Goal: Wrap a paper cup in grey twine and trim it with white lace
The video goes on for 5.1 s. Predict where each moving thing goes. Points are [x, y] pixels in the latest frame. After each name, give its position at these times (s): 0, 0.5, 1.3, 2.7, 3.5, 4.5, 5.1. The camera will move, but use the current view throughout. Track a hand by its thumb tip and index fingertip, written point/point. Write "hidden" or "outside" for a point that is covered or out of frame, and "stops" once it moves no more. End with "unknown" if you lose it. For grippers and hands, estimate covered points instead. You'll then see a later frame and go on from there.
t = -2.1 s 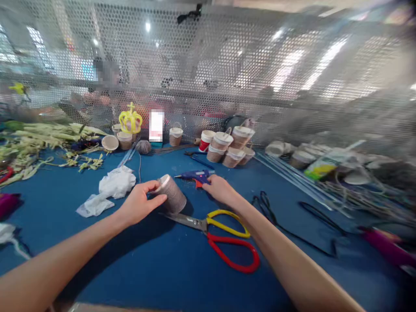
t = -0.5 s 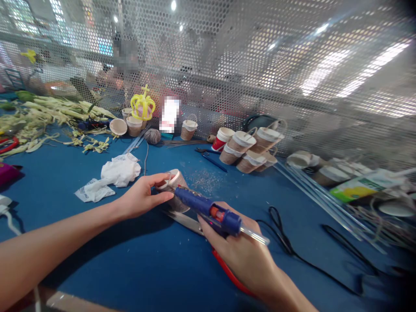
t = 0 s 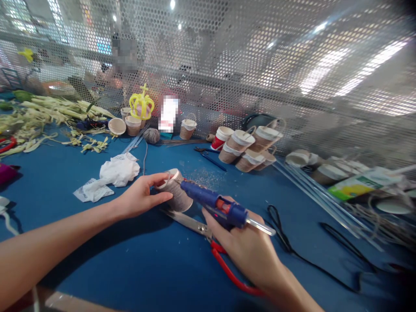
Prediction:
blue hot glue gun: [216, 205] [215, 209] [220, 208] [226, 196] [222, 205] [224, 191] [226, 195]
left hand: [172, 194]/[179, 183] [173, 196]/[181, 184] [175, 199]/[182, 184] [174, 202]/[180, 180] stops
right hand: [210, 210]/[203, 212] [211, 210]/[203, 214] [213, 211]/[206, 214] [218, 201]/[214, 209] [214, 212]/[208, 214] [218, 198]/[213, 206] [219, 202]/[213, 212]

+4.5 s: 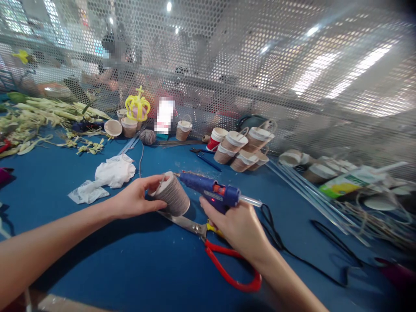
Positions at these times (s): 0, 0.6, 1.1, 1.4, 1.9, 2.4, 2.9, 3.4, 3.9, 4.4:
paper cup wrapped in grey twine: [174, 195] [174, 195] [173, 196] [173, 195] [171, 196] [170, 197] [169, 202] [172, 211] [177, 219] [185, 229]
blue hot glue gun: [213, 190] [214, 193] [213, 198] [225, 185] [210, 170] [207, 172] [204, 174] stops
strand of grey twine: [140, 161] [140, 161] [140, 161] [140, 161] [140, 161] [165, 172] [156, 165] [173, 160] [178, 166] [177, 170]
left hand: [168, 203]/[176, 182] [168, 204]/[175, 183] [168, 204]/[175, 182] [167, 204]/[174, 181] [164, 204]/[170, 176] [163, 205]/[170, 177] [163, 206]/[172, 186] [166, 211]/[176, 189] [171, 219]/[181, 198] [174, 226]/[186, 202]
right hand: [208, 197]/[203, 204] [208, 200]/[203, 210] [206, 206]/[202, 212] [206, 196]/[208, 205] [203, 172]/[207, 184] [183, 161]/[181, 170] [163, 166]/[163, 175] [191, 177]/[189, 180] [198, 184]/[198, 189] [203, 189]/[200, 194]

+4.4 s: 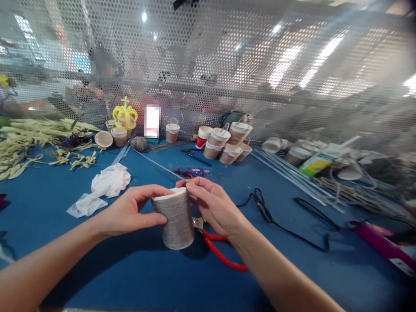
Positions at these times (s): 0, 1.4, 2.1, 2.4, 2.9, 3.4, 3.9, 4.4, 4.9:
paper cup wrapped in grey twine: [176, 218] [177, 220] [171, 219] [177, 223] [180, 256] [162, 187] [165, 194] [166, 192] [167, 188]
blue hot glue gun: [192, 172] [192, 172] [192, 172] [192, 172] [192, 172] [192, 172] [192, 175] [210, 183] [204, 198]
strand of grey twine: [168, 171] [167, 173] [159, 176] [154, 178] [163, 180] [137, 168] [138, 171] [140, 172] [142, 169]
left hand: [166, 218]/[175, 196] [166, 218]/[169, 207] [170, 203]/[165, 212] [170, 222]/[167, 230] [174, 251]/[169, 255] [152, 185]/[151, 187] [158, 195]/[156, 200] [159, 190]/[156, 195] [161, 187]/[159, 192]
right hand: [187, 183]/[186, 188] [186, 193]/[191, 195] [173, 197]/[177, 198] [154, 174]/[152, 169] [129, 128]/[127, 133] [155, 141]/[159, 149] [195, 183]/[198, 180] [195, 195]/[194, 196] [194, 205]/[191, 204]

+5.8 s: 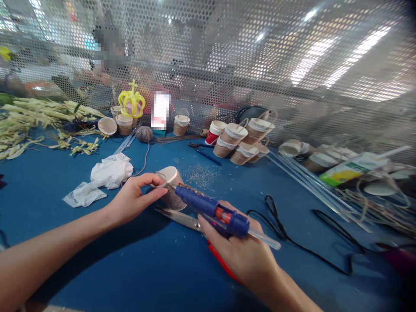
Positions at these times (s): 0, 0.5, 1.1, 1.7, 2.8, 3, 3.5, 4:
blue hot glue gun: [214, 212] [220, 209] [225, 205] [221, 210] [228, 200] [229, 200] [232, 195] [231, 200]
right hand: [208, 212]/[202, 215] [211, 212]/[205, 217] [214, 211]/[206, 213] [214, 211]/[207, 217] [221, 218]/[208, 211] [219, 213]/[212, 213] [218, 206]/[219, 218] [220, 215]/[211, 212]

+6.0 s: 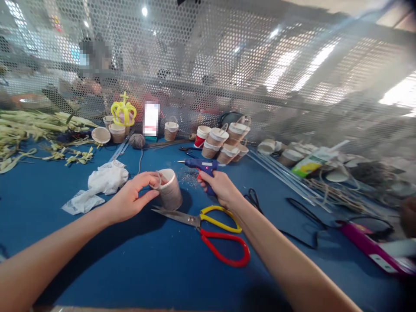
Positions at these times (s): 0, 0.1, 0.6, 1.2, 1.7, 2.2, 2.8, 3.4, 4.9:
paper cup wrapped in grey twine: [169, 190] [167, 190] [165, 191] [166, 193] [167, 202] [165, 206] [170, 210] [173, 213] [174, 219]
blue hot glue gun: [203, 166] [197, 165] [188, 170] [190, 172] [193, 174] stops
strand of grey twine: [140, 166] [138, 165] [135, 164] [135, 165] [170, 187] [173, 187] [176, 187] [154, 170] [154, 175]
left hand: [157, 191]/[157, 193] [157, 192]/[158, 194] [155, 197]/[158, 198] [156, 197]/[160, 199] [159, 193]/[162, 194] [160, 194]/[164, 193] [163, 197]/[165, 198] [165, 199]/[165, 199] [166, 215]/[173, 213]
right hand: [198, 172]/[197, 178] [193, 171]/[193, 173] [191, 169]/[194, 170] [162, 173]/[161, 183] [185, 177]/[183, 185] [189, 179]/[186, 185] [185, 181]/[185, 187] [186, 180]/[186, 190] [180, 188]/[181, 197]

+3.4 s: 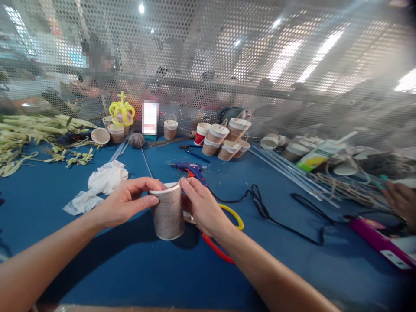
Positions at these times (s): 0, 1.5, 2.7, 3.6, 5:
paper cup wrapped in grey twine: [168, 211] [169, 217] [164, 217] [169, 203] [159, 184]
strand of grey twine: [149, 168] [149, 174] [150, 177] [157, 164] [138, 164]
left hand: [158, 198]/[160, 197] [161, 213]/[168, 211] [154, 214]/[158, 216] [165, 198]/[160, 203] [152, 183]/[149, 190]
right hand: [181, 178]/[181, 188] [176, 185]/[177, 195] [173, 189]/[171, 191] [156, 148]/[158, 156] [187, 180]/[189, 185]

